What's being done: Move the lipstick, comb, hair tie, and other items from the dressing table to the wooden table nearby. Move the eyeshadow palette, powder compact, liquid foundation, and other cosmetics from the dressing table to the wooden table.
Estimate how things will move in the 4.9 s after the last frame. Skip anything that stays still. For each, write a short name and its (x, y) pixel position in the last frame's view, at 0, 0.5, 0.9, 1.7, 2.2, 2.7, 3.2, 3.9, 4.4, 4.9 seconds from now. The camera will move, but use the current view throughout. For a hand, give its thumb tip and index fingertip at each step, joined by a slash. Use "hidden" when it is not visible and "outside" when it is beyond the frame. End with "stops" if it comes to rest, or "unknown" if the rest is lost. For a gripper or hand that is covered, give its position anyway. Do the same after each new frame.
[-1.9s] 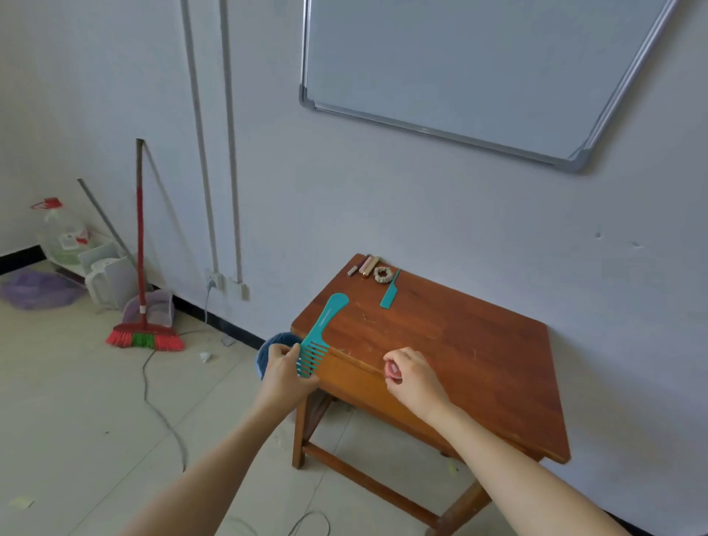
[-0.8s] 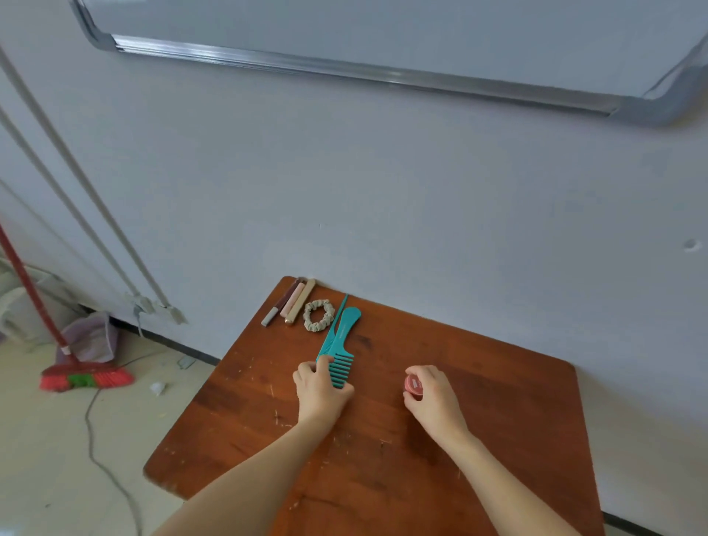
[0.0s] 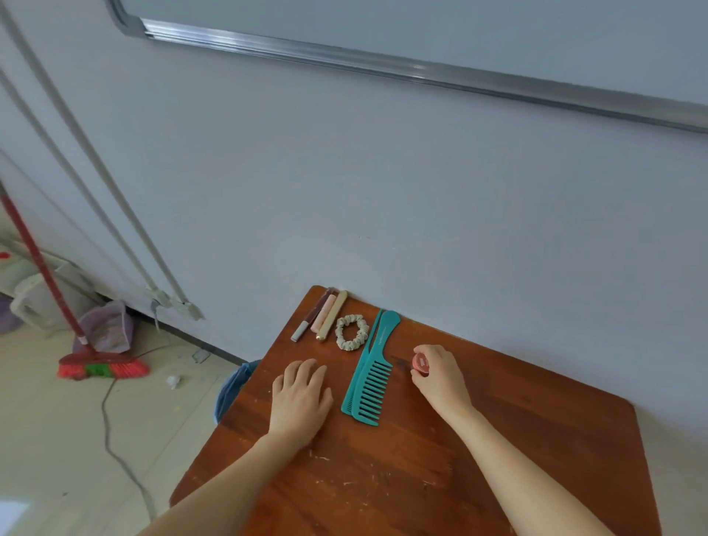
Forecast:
small round pink pot: (421, 362) (407, 331) stops
left hand: (331, 378)/(326, 353) (315, 397)/(316, 368) (314, 395)/(315, 364) (348, 379)/(353, 348) outside/(563, 471) unknown
right hand: (412, 364)/(414, 343) (400, 335)/(403, 319) (400, 336)/(405, 318) (468, 436)/(484, 405) outside unknown

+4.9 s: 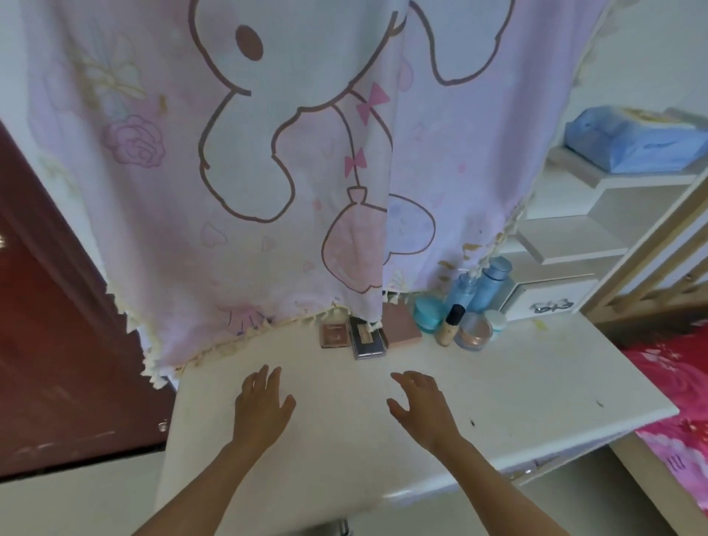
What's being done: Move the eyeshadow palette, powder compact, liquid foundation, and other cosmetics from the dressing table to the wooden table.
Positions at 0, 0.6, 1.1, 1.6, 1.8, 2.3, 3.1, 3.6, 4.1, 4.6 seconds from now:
small square pink compact: (334, 335) (334, 335) (341, 334) (315, 376) (310, 391) (296, 405) outside hidden hidden hidden
dark rectangular makeup case with label: (367, 337) (367, 337) (365, 339) (367, 356) (363, 363) (362, 367) outside hidden hidden hidden
left hand: (290, 390)/(275, 361) (314, 393)/(303, 390) (338, 342)/(338, 315) (335, 426)/(322, 381) (333, 447)/(315, 404) (305, 413)/(282, 395) outside unknown
right hand: (387, 391)/(390, 361) (362, 378)/(362, 356) (371, 393)/(366, 363) (373, 382)/(371, 386) (366, 393)/(369, 384) (367, 386)/(360, 358) outside/(113, 535) unknown

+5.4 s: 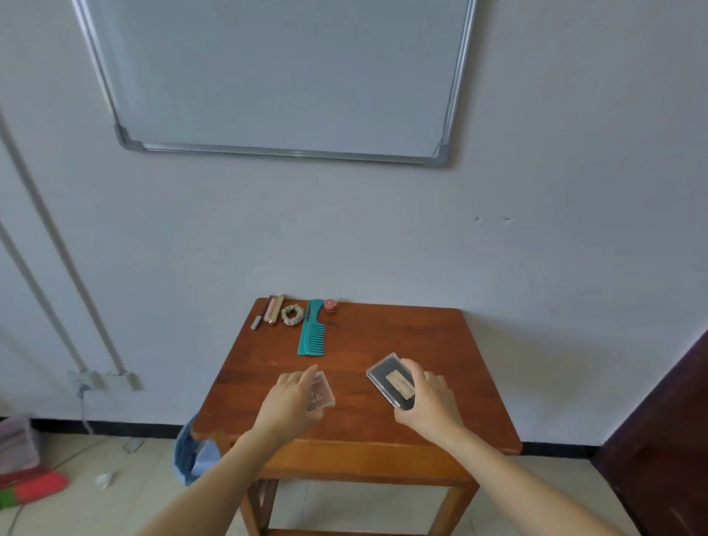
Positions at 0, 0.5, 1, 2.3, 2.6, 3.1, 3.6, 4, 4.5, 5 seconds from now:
small square pink compact: (317, 392) (354, 331) (343, 320) (338, 321) (338, 321) (338, 321) hidden hidden hidden hidden
dark rectangular makeup case with label: (395, 382) (392, 336) (382, 324) (358, 315) (358, 315) (358, 315) hidden hidden hidden hidden
left hand: (325, 403)/(318, 357) (355, 344)/(357, 319) (343, 329)/(350, 314) (303, 339)/(298, 330) (341, 322)/(340, 323) (479, 369)/(480, 365) outside unknown
right hand: (390, 405)/(400, 354) (386, 344)/(397, 318) (376, 329)/(388, 307) (368, 314)/(376, 309) (390, 330)/(401, 320) (532, 459)/(556, 438) unknown

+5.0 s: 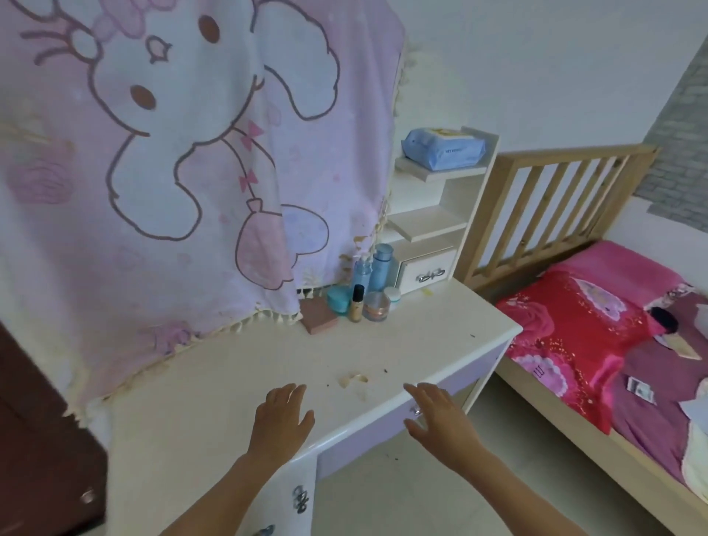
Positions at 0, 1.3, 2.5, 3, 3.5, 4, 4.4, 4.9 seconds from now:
dusty pink rectangular palette: (317, 314) (314, 311) (299, 341) (292, 348) (264, 393) outside hidden hidden
foundation bottle with black cap: (356, 304) (355, 302) (351, 316) (348, 316) (318, 334) (235, 473) hidden hidden
left hand: (311, 408)/(301, 387) (342, 343)/(336, 335) (320, 347)/(291, 329) (317, 353)/(281, 338) (296, 396)/(243, 393) outside unknown
right hand: (402, 415)/(402, 378) (355, 299)/(346, 283) (352, 316)/(341, 295) (348, 316)/(349, 305) (320, 333)/(320, 320) (247, 491)/(232, 469) unknown

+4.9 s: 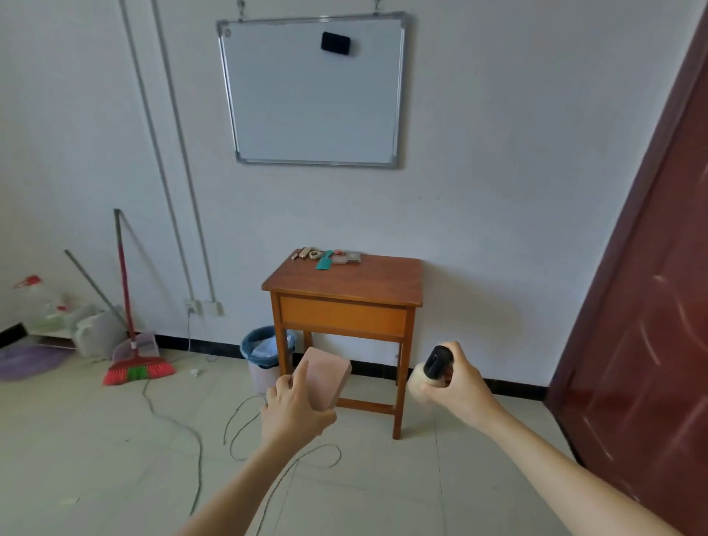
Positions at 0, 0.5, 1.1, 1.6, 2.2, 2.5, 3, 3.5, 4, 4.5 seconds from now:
dusty pink rectangular palette: (322, 378) (310, 333) (263, 298) (338, 274) (378, 258) (375, 254) (372, 257) stops
foundation bottle with black cap: (430, 372) (379, 309) (317, 277) (375, 259) (406, 250) (405, 250) (393, 246) (393, 246) (384, 243) (380, 244)
left hand: (330, 407)/(302, 351) (322, 342)/(293, 314) (268, 302)/(250, 285) (344, 274)/(329, 264) (385, 259)/(372, 252) (384, 255)/(370, 248) (380, 255)/(365, 248) (378, 253)/(363, 253) (344, 266)/(339, 267) (345, 272)/(341, 280)
right hand: (415, 381)/(430, 357) (373, 315)/(377, 301) (314, 280)/(318, 273) (373, 262)/(376, 256) (403, 252)/(408, 246) (402, 251)/(406, 247) (390, 248)/(394, 243) (390, 248)/(394, 243) (382, 244)/(386, 239) (378, 245)/(382, 241)

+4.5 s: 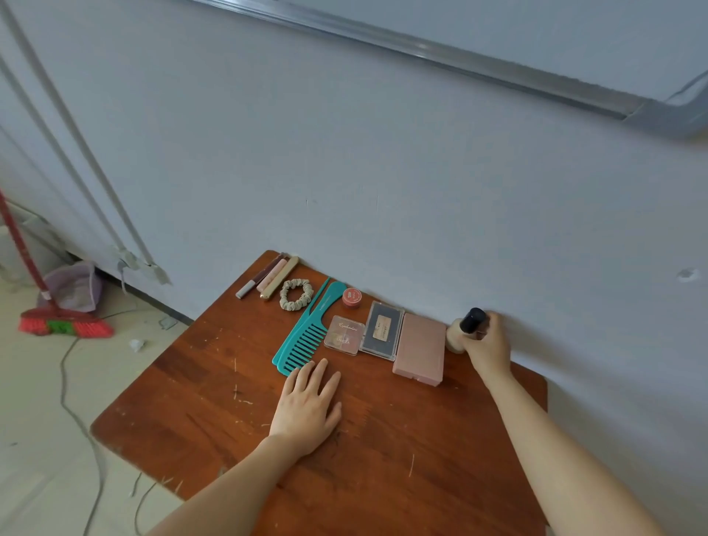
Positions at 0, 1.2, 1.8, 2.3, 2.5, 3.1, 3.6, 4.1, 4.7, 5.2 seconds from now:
left hand: (339, 412)/(331, 406) (437, 428)/(444, 388) outside unknown
right hand: (458, 332)/(472, 317) (502, 488)/(523, 460) outside unknown

